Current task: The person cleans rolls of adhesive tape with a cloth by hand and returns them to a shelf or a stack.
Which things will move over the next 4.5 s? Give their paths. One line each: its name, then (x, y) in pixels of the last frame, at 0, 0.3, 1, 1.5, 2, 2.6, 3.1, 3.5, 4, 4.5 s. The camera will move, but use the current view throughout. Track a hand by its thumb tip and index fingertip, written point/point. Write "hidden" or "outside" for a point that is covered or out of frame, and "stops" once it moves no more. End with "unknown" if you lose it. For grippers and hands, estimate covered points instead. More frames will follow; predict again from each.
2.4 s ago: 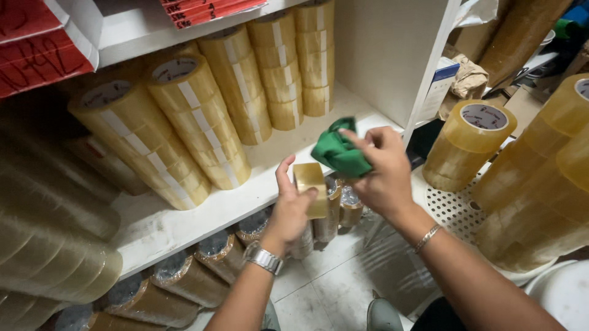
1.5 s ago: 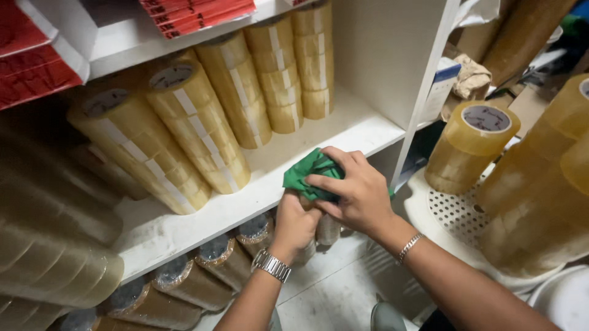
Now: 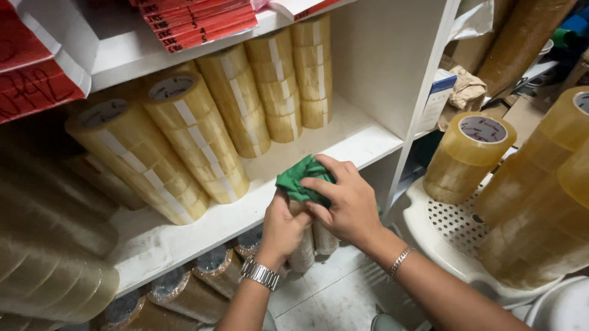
green cloth: (303, 179) (314, 167) (309, 177) (366, 200) (346, 228) (331, 256) (336, 234) (352, 200) stops
yellowish clear tape roll: (298, 204) (303, 195) (303, 205) (333, 205) (302, 182) (277, 179) (275, 179) (280, 183) (280, 179) (269, 166)
left hand: (321, 211)/(304, 188) (326, 221)/(318, 201) (309, 218)/(304, 204) (338, 241)/(338, 214) (312, 207)/(306, 177) (313, 195)/(281, 182) (304, 197)/(292, 203) (278, 209)/(283, 192) (296, 201)/(286, 180) (263, 180)/(261, 184)
right hand: (305, 205)/(302, 187) (313, 186)/(315, 167) (312, 206)/(308, 184) (342, 169)/(333, 166) (327, 192)/(321, 204) (304, 206)/(299, 209) (324, 205)/(314, 199) (351, 180)/(346, 188) (343, 179)/(343, 189) (352, 178)/(349, 189)

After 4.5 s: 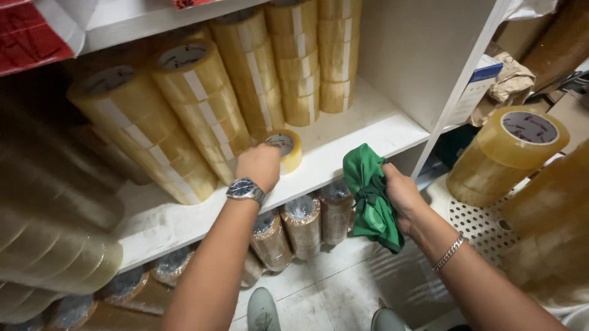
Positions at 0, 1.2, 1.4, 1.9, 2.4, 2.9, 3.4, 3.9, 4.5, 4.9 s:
green cloth: (371, 197) (359, 198) (368, 187) (342, 171) (325, 166) (330, 164) (329, 140) (367, 148) (345, 162) (360, 154)
yellowish clear tape roll: (524, 136) (524, 136) (524, 136) (522, 130) (518, 120) (368, 165) (354, 167) (339, 168) (307, 160) (319, 169)
left hand: (274, 165)/(273, 169) (383, 174)/(354, 169) (407, 191)/(379, 156) (355, 174)/(343, 157) (328, 158)/(333, 160) (317, 161)/(337, 151) (348, 161)/(332, 150) (344, 177)/(325, 143) (315, 146)/(332, 150) (324, 151)/(355, 141)
right hand: (371, 172)/(367, 183) (363, 167)/(358, 166) (386, 158)/(380, 152) (468, 155)/(521, 120) (474, 150)/(501, 130) (349, 179)/(360, 159) (310, 242)/(340, 132) (371, 198)/(382, 156) (327, 188)/(329, 159) (345, 174)/(348, 156)

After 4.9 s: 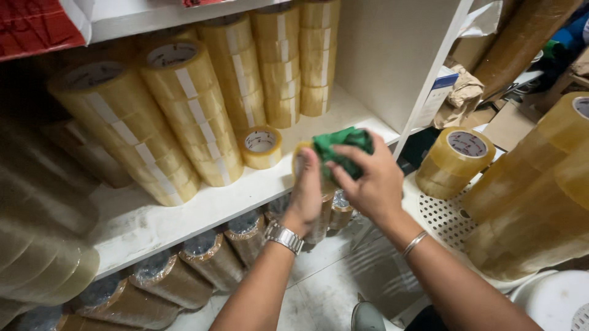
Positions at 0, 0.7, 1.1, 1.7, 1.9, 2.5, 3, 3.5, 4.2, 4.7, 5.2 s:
green cloth: (343, 151) (329, 156) (338, 151) (339, 155) (338, 151) (363, 182) (364, 205) (335, 214) (348, 184) (372, 180) (361, 190)
yellowish clear tape roll: (308, 163) (301, 160) (330, 175) (336, 184) (336, 181) (351, 176) (347, 158) (327, 145) (316, 168) (340, 161) (329, 166)
left hand: (313, 145)/(339, 139) (303, 148)/(314, 153) (316, 142)/(343, 151) (312, 145)/(332, 147) (310, 144)/(329, 148) (340, 160)/(346, 186) (333, 162)/(339, 160) (314, 158)/(318, 139) (375, 177)/(331, 165) (322, 194)/(352, 177) (342, 190)/(345, 172)
right hand: (329, 169)/(332, 152) (316, 174)/(318, 160) (326, 171)/(332, 157) (330, 175)/(333, 159) (328, 171)/(331, 158) (342, 154)/(342, 149) (347, 163)/(337, 177) (323, 172)/(308, 186) (324, 167)/(337, 158) (355, 168)/(362, 156) (348, 158)/(345, 157)

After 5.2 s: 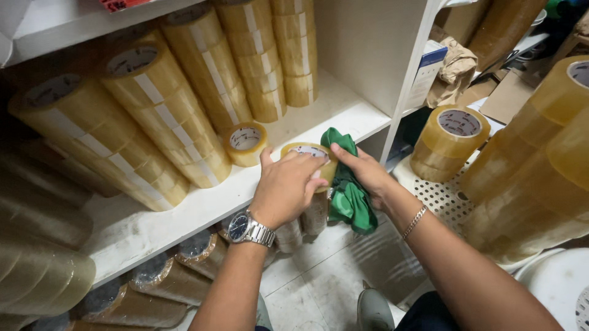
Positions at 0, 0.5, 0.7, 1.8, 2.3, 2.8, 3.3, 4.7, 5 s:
green cloth: (348, 184) (345, 185) (346, 185) (345, 190) (330, 194) (326, 197) (319, 193) (280, 159) (282, 158)
yellowish clear tape roll: (308, 164) (246, 126) (244, 131) stops
left hand: (327, 187)/(329, 168) (266, 141)/(260, 130) (260, 145)/(254, 129) (260, 153)/(258, 144) (318, 163)/(315, 171) (317, 169)/(328, 170) (303, 163)/(320, 170) (284, 171)/(288, 152) (274, 165)/(284, 150)
right hand: (330, 153)/(330, 151) (325, 161)/(331, 151) (325, 160)/(332, 152) (322, 166)/(330, 156) (317, 161)/(342, 143) (374, 133)/(402, 106) (432, 156)/(442, 140) (299, 208)/(280, 162) (296, 198)/(290, 157)

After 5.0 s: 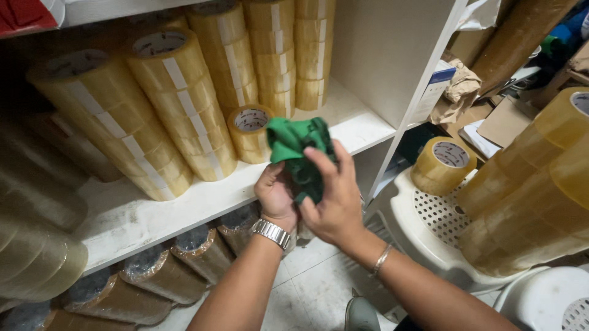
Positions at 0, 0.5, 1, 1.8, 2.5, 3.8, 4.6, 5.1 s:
green cloth: (299, 154) (290, 163) (309, 166) (331, 157) (316, 171) (354, 187) (338, 212) (325, 206)
yellowish clear tape roll: hidden (277, 137) (292, 145) (303, 169) (294, 155) (319, 180) (296, 146) (283, 136)
left hand: (287, 162)/(298, 148) (239, 145)/(299, 131) (268, 155)/(309, 138) (298, 158)/(314, 157) (290, 158)/(321, 170) (320, 159)/(333, 193) (259, 147)/(301, 141) (294, 145)/(296, 125)
right hand: (308, 196)/(309, 154) (306, 194)/(290, 181) (317, 197)/(321, 186) (335, 171)/(320, 151) (316, 195)/(307, 185) (343, 169)/(328, 150) (329, 194)/(318, 181) (317, 188)/(311, 169)

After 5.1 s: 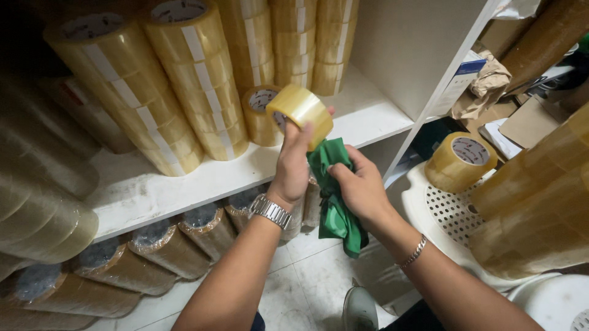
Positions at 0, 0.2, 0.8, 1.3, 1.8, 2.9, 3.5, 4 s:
green cloth: (336, 193) (343, 185) (345, 139) (369, 182) (370, 198) (367, 189) stops
yellowish clear tape roll: (299, 117) (296, 119) (314, 131) (334, 164) (335, 169) (269, 86) stops
left hand: (310, 128)/(312, 107) (314, 129)/(311, 115) (327, 139)/(337, 133) (350, 183)/(346, 176) (344, 173)/(350, 168) (275, 113)/(276, 99) (284, 108)/(279, 100) (281, 103)/(282, 88)
right hand: (329, 174)/(324, 155) (343, 168)/(342, 144) (344, 161)/(334, 143) (360, 165)/(351, 143) (350, 178)/(338, 166) (357, 180)/(347, 158) stops

